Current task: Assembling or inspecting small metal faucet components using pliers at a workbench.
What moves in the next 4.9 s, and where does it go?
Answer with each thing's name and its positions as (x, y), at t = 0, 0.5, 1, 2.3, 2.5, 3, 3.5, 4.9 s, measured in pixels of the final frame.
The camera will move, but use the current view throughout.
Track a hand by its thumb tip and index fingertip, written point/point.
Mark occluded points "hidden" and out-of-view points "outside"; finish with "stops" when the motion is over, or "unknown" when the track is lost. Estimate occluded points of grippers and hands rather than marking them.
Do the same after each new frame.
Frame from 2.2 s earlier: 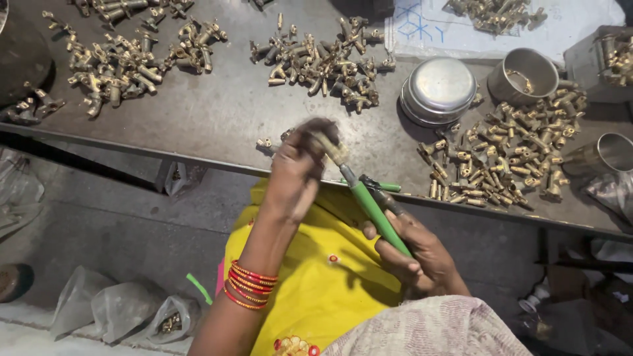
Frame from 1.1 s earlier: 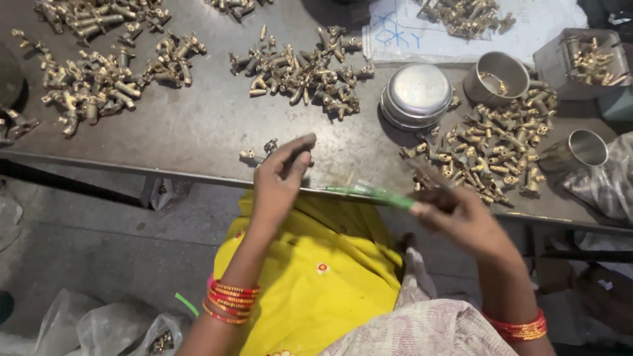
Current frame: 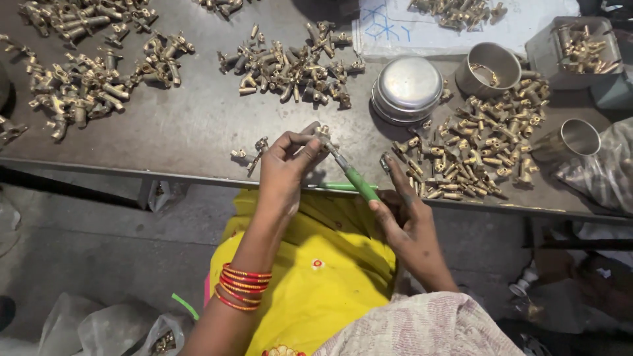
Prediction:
green-handled metal tool: (362, 186) (367, 183) (355, 193) (339, 251) (335, 259) (323, 262) (317, 263) (339, 195)
brass valve body: (320, 136) (322, 139) (293, 147) (325, 195) (326, 197) hidden hidden (293, 151)
left hand: (315, 142)/(313, 141) (328, 156)/(319, 148) (298, 141)/(288, 117) (345, 183)/(349, 185) (345, 187)/(351, 191) (336, 185)/(349, 189) (342, 189)/(346, 195) (290, 133)/(296, 124)
right hand: (373, 207)/(391, 160) (377, 204)/(390, 152) (378, 212)/(378, 169) (357, 196)/(356, 142) (348, 190)/(360, 122) (342, 189)/(359, 123) (357, 150)/(327, 127) (350, 212)/(380, 156)

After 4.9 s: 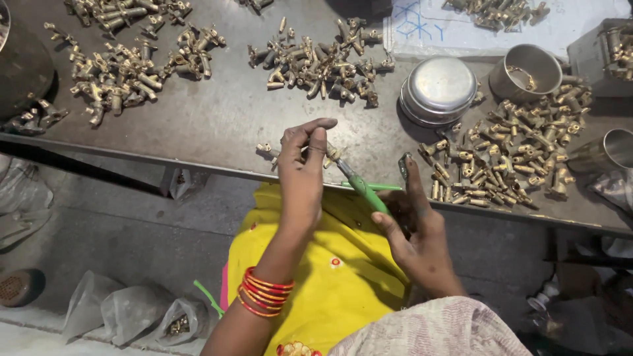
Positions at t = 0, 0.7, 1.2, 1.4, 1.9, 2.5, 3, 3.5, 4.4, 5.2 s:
green-handled metal tool: (369, 196) (378, 202) (384, 208) (382, 203) (377, 207) (439, 175) (416, 185) (393, 194) (390, 194) (367, 263)
brass valve body: (324, 149) (333, 146) (296, 121) (316, 134) (335, 171) hidden hidden hidden hidden hidden
brass valve body: hidden hidden hidden hidden hidden hidden (355, 118) (352, 138) (324, 176) hidden
left hand: (323, 131)/(329, 122) (326, 145)/(331, 122) (289, 121)/(288, 99) (310, 135)/(309, 113) (331, 170)/(338, 152) (349, 106)/(358, 87) (364, 121)/(358, 124) (352, 135)/(343, 117) (326, 177)/(335, 158) (385, 201)/(390, 202)
right hand: (379, 214)/(415, 159) (396, 207)/(394, 165) (402, 213)/(398, 173) (398, 217)/(407, 167) (393, 228)/(397, 180) (451, 194)/(486, 144) (429, 207)/(449, 165) (408, 209)/(419, 164) (403, 216)/(434, 172) (378, 199)/(422, 134)

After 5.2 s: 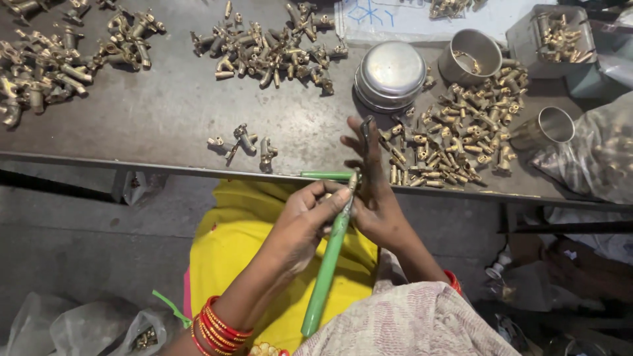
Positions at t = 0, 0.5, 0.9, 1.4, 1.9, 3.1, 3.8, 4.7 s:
green-handled metal tool: (329, 259) (321, 269) (314, 276) (323, 226) (327, 206) (339, 206) (344, 195) (355, 199)
brass valve body: hidden hidden hidden (298, 177) (262, 148) (296, 152) (274, 143) (303, 183)
left hand: (343, 194)/(349, 194) (341, 190)/(351, 193) (345, 194)/(350, 199) (315, 166)/(319, 166) (229, 124)/(260, 125) (290, 157)/(289, 123) (270, 144)/(267, 115) (285, 170)/(294, 154)
right hand: (337, 193)/(373, 123) (334, 187)/(368, 126) (323, 180)/(320, 147) (340, 215)/(342, 171) (342, 223)/(355, 167) (364, 213)/(348, 228) (364, 215)/(380, 164) (376, 216)/(366, 175)

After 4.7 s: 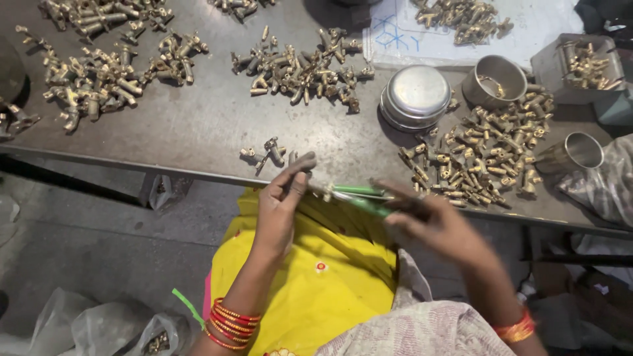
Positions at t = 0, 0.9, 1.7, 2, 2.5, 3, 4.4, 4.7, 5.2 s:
green-handled metal tool: (370, 207) (407, 185) (382, 181) (366, 199) (363, 203) (331, 234) (336, 230) (344, 206) (336, 203)
brass valve body: (352, 104) (364, 103) (343, 138) (325, 154) (308, 179) (321, 185) (316, 184) (302, 177) (297, 159)
left hand: (305, 175)/(313, 161) (359, 102)/(358, 93) (338, 150)/(330, 119) (324, 150)/(326, 126) (318, 181)/(317, 151) (341, 177)/(346, 171) (343, 178)/(347, 176) (330, 165)/(320, 165) (270, 137)/(297, 135)
right hand: (390, 224)/(382, 184) (419, 208)/(436, 172) (392, 203)/(408, 161) (381, 209)/(388, 169) (376, 219)/(394, 171) (351, 214)/(376, 145) (352, 205)/(368, 153) (353, 221)/(372, 171) (350, 223)/(364, 170)

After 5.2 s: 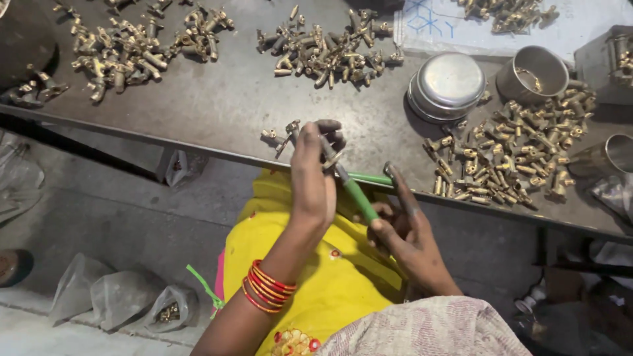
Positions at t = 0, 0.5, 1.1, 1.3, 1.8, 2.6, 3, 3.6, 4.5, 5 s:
green-handled metal tool: (361, 201) (375, 191) (378, 205) (381, 210) (382, 199) (447, 179) (438, 181) (401, 171) (390, 193) (370, 206)
brass valve body: (328, 152) (339, 139) (337, 145) (283, 107) (341, 154) hidden hidden hidden hidden hidden
brass valve body: hidden hidden hidden hidden hidden hidden (357, 41) (365, 115) (311, 140) (338, 177)
left hand: (301, 127)/(327, 127) (330, 141)/(337, 118) (331, 144)/(329, 119) (278, 109)/(268, 80) (337, 155)/(340, 134) (336, 70)/(339, 48) (366, 47)/(366, 38) (367, 130)/(365, 120) (317, 140)/(311, 115) (359, 172)/(362, 160)
right hand: (374, 222)/(393, 169) (387, 213)/(410, 161) (398, 211)/(383, 227) (404, 217)/(386, 187) (388, 220)/(403, 173) (456, 204)/(490, 160) (446, 206)/(471, 165) (412, 191)/(438, 147) (394, 210)/(422, 165) (379, 220)/(401, 171)

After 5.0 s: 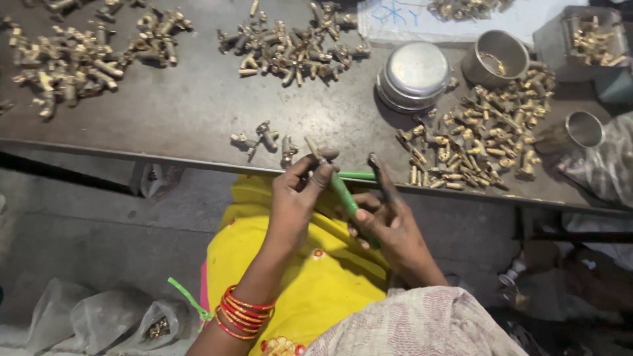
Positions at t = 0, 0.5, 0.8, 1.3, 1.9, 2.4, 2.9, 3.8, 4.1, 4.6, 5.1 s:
green-handled metal tool: (346, 200) (348, 260) (346, 268) (337, 280) (346, 201) (339, 203) (361, 202) (364, 212) (352, 196) (351, 198) (444, 132)
brass valve body: (311, 174) (342, 200) (343, 200) (344, 200) (309, 174) (291, 144) (308, 137) (242, 107) (279, 129) (309, 163) hidden
left hand: (331, 168)/(334, 155) (365, 193)/(367, 194) (365, 190)/(370, 194) (371, 196)/(372, 201) (337, 157)/(328, 160) (265, 115)/(290, 114) (302, 134)/(301, 109) (246, 117)/(220, 81) (272, 129)/(267, 103) (303, 161)/(305, 140) (269, 145)/(271, 129)
right hand: (357, 213)/(376, 161) (352, 196)/(392, 120) (347, 196)/(386, 132) (349, 173)/(345, 145) (361, 223)/(370, 172) (355, 224)/(368, 168) (375, 211)/(376, 157) (384, 208)/(358, 187) (366, 210)/(376, 154) (368, 219)/(373, 168) (451, 156)/(490, 108)

